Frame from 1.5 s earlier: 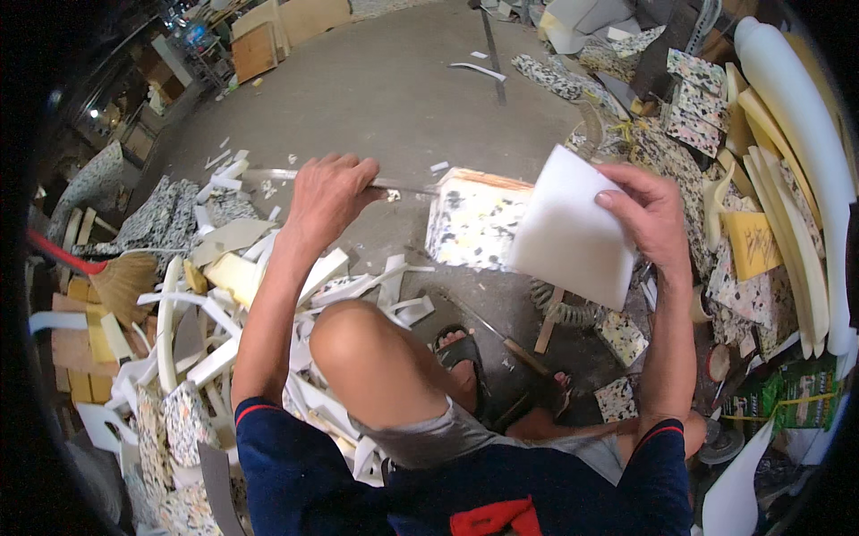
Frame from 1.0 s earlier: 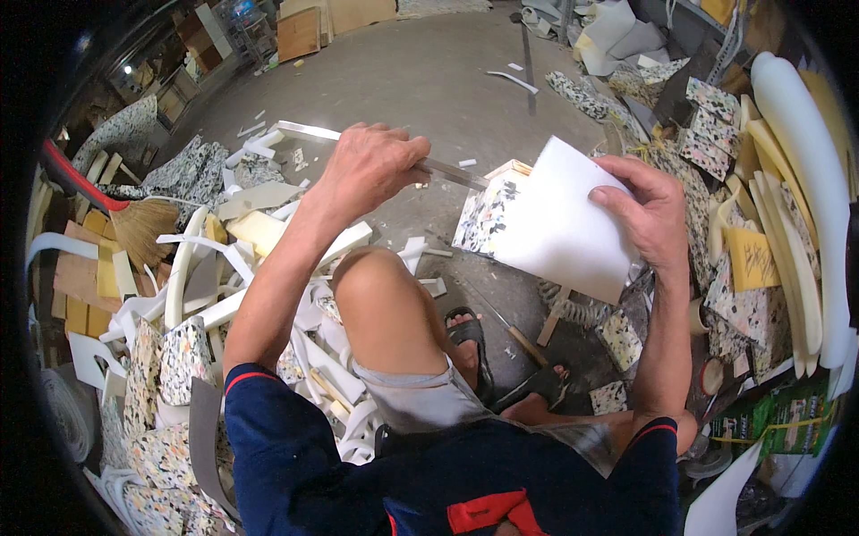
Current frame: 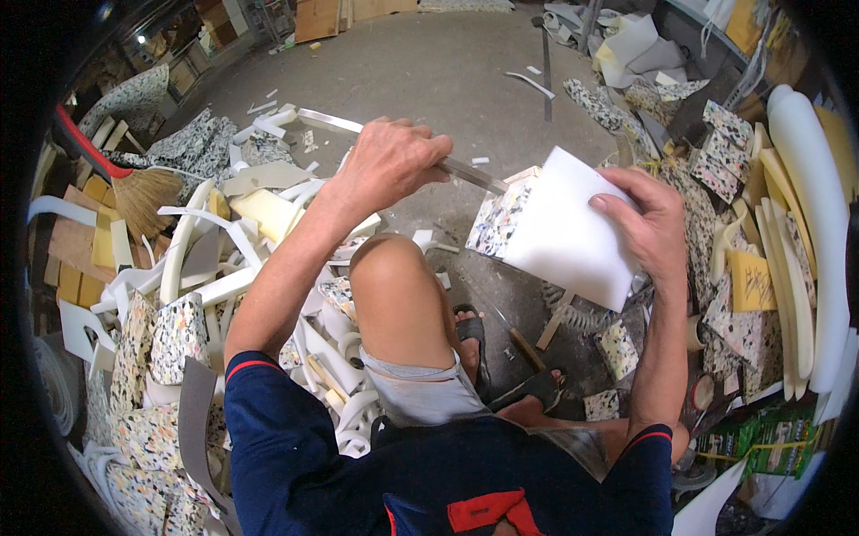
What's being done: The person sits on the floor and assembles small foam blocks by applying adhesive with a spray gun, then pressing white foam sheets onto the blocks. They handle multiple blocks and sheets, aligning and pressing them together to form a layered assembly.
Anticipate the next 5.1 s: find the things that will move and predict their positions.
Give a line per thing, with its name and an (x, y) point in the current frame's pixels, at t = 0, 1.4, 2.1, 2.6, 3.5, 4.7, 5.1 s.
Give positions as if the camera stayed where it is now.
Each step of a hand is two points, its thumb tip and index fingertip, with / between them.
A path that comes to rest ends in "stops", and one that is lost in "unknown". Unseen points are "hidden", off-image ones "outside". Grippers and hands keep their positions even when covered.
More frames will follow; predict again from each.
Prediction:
speckled foam block on a board with metal bar: (502, 217) (502, 215) (521, 220) (547, 244) (541, 251) (545, 250) (540, 258)
white foam sheet: (570, 228) (588, 217) (596, 193) (599, 175) (594, 177) (611, 232) (611, 243)
left hand: (439, 175)/(426, 156) (439, 177)/(424, 160) (447, 181)/(427, 164) (465, 211)/(434, 185) (462, 219)/(437, 196) (475, 213)/(469, 195) (472, 221)/(460, 201)
right hand: (598, 202)/(597, 179) (505, 275)/(570, 172) (529, 278)/(576, 155) (646, 224)/(631, 170) (652, 220)/(628, 182) (544, 301)/(595, 201) (556, 295)/(582, 216)

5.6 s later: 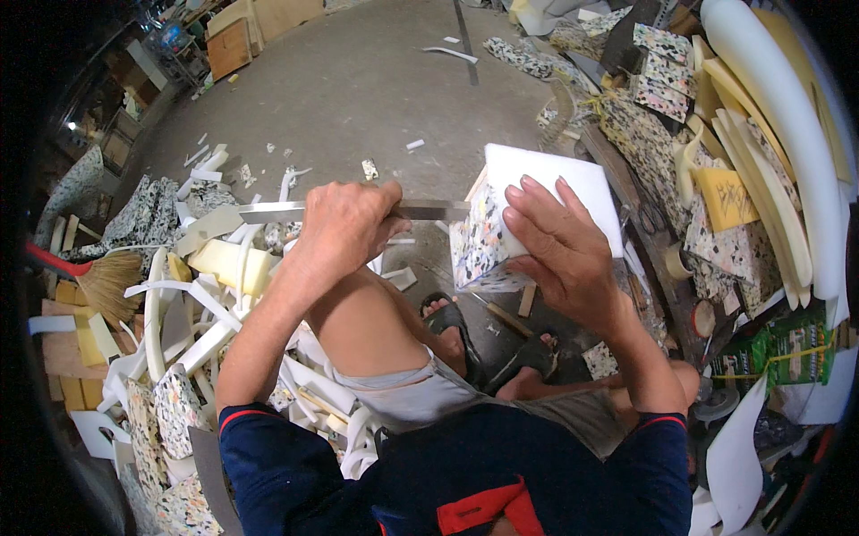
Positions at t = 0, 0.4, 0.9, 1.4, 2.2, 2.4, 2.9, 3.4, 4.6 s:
speckled foam block on a board with metal bar: (483, 241) (468, 224) (442, 207) (358, 155) (409, 217) (404, 223) (399, 229) (398, 226) (399, 180)
white foam sheet: (553, 201) (544, 197) (487, 174) (397, 158) (438, 213) (440, 216) (439, 219) (440, 218) (436, 191)
long knife with wooden handle: (491, 307) (491, 307) (491, 307) (475, 314) (470, 263) (455, 272) (451, 280) (445, 266) (483, 235)
left hand: (399, 222)/(378, 209) (397, 213)/(378, 202) (368, 200)/(350, 192) (334, 204)/(319, 201) (381, 247)/(377, 241) (381, 252)/(377, 246) (378, 257)/(375, 248) (379, 253)/(375, 246) (376, 211)/(382, 229)
right hand: (510, 269)/(505, 213) (479, 310)/(508, 203) (443, 169)/(486, 122) (501, 332)/(507, 319) (473, 284)/(483, 274) (465, 284)/(474, 272) (469, 293)/(474, 274) (469, 285)/(472, 267) (470, 229)/(473, 234)

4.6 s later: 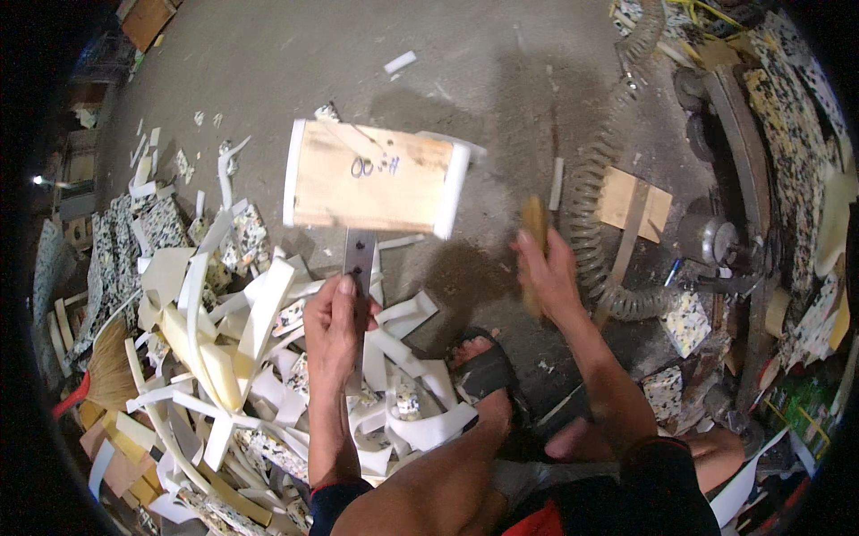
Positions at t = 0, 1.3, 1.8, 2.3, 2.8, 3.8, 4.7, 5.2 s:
speckled foam block on a board with metal bar: (373, 178) (388, 225) (378, 174) (412, 171) (412, 173) (299, 234) (230, 273) (206, 304)
white foam sheet: (454, 188) (492, 235) (447, 162) (452, 165) (452, 166) hidden hidden hidden
long knife with wooden handle: (534, 221) (492, 87) (545, 225) (475, 228) (457, 209) (492, 278) stops
flag-shaped white foam offcut: hidden hidden (565, 131) (565, 131) (565, 131) (565, 131) (389, 44) (318, 122)
narrow white foam offcut: hidden hidden hidden hidden (456, 165) (523, 151) (409, 47) (327, 130)
short white foam strip: (400, 62) (400, 62) (400, 62) (400, 62) (400, 62) (400, 62) (392, 64) (310, 141)
left hand: (342, 276)/(364, 288) (357, 324)/(393, 329) (448, 237)/(455, 236) (462, 234)/(460, 242) (463, 234)/(461, 243) (358, 322)/(350, 297) (281, 335)/(282, 319) (264, 362)/(267, 346)
right hand: (519, 240)/(522, 233) (481, 137)/(471, 142) (529, 238)/(543, 214) (506, 300)/(511, 274) (493, 271)/(498, 252) (522, 181)/(530, 188) (422, 56)/(413, 44) (332, 141)/(336, 120)

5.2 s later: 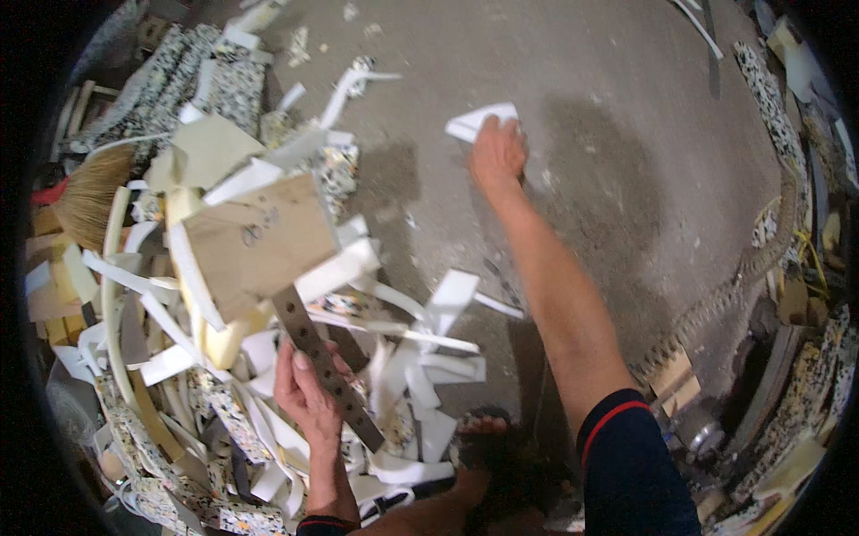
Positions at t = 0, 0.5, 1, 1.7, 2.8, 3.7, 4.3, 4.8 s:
speckled foam block on a board with metal bar: (258, 245) hidden hidden outside outside stops
bare plywood board with metal bar: (674, 382) (674, 382) (674, 382) (674, 382) (674, 382) (674, 382) (669, 367) (782, 398)
left hand: (296, 355)/(302, 329) (164, 505)/(159, 463) unknown
right hand: (481, 148)/(497, 131) (279, 292)/(293, 256) outside outside outside (617, 419)/(629, 412) (633, 382)/(647, 381) (737, 420)/(756, 413)

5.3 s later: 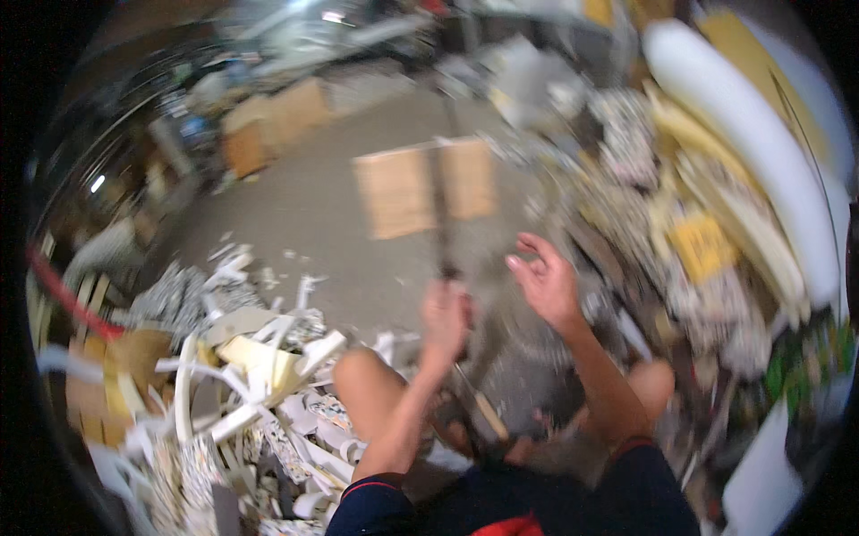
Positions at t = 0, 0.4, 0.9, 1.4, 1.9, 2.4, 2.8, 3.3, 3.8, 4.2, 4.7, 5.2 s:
bare plywood board with metal bar: (427, 188) (371, 225) (368, 233) (344, 250) (314, 262) (309, 266) (310, 265) (305, 266) (309, 266) (311, 270) (347, 262) (339, 262)
metal spray gun with coiled hose: (595, 312) (594, 313) (586, 292) (433, 313) (380, 316) (389, 318) (391, 330) (397, 343) (415, 329) (414, 318) (390, 331) (395, 363)
left hand: (455, 285)/(459, 293) (401, 300)/(408, 301) (392, 295)/(410, 302) (379, 311)/(391, 310) (357, 316)/(369, 315) (352, 317)/(367, 320) (356, 318)/(368, 316) (351, 318)/(367, 318) (356, 317)/(370, 319) (358, 318)/(370, 323) (381, 319)/(384, 320) (378, 317)/(383, 321)
right hand: (512, 261)/(522, 240) (577, 335)/(609, 333) (592, 298)/(609, 298) (486, 307)/(468, 315) (403, 308)/(413, 319) (418, 302)/(426, 316) (416, 319)/(425, 329) (419, 336)/(426, 342) (438, 327)/(444, 332) (451, 307)/(442, 324) (428, 330)/(425, 328) (436, 348)/(430, 348)

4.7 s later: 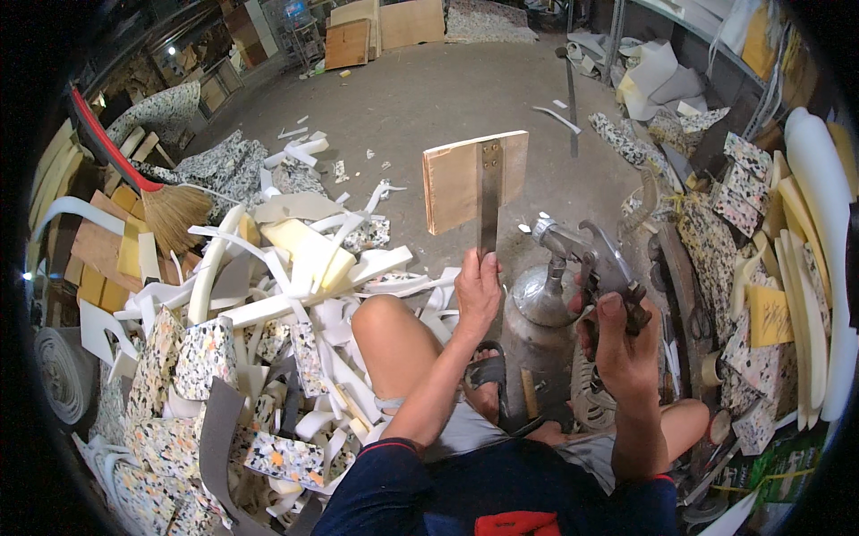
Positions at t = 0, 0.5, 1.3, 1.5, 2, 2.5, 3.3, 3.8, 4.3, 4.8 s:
bare plywood board with metal bar: (476, 181) (467, 177) (471, 178) (471, 178) (472, 182) (475, 186) (415, 170) (471, 172) (515, 148) (435, 173)
metal spray gun with coiled hose: (564, 279) (552, 315) (544, 337) (547, 340) (576, 303) (595, 302) (655, 306) (647, 312) hidden hidden
left hand: (489, 254)/(489, 257) (486, 251)/(487, 258) (488, 250)/(490, 261) (489, 251)/(492, 261) (485, 253)/(488, 264) (487, 256)/(489, 268) (424, 250)/(440, 269) (503, 246)/(508, 248) (554, 259)/(547, 259) (499, 248)/(493, 239)
right hand: (602, 292)/(577, 287) (596, 313)/(570, 308) (575, 336)/(561, 334) (589, 338)/(563, 324) (625, 315)/(593, 306) (646, 317)/(612, 306) (648, 319)/(657, 323) (649, 326)/(654, 336) (507, 308)/(510, 305) (448, 333)/(451, 334)

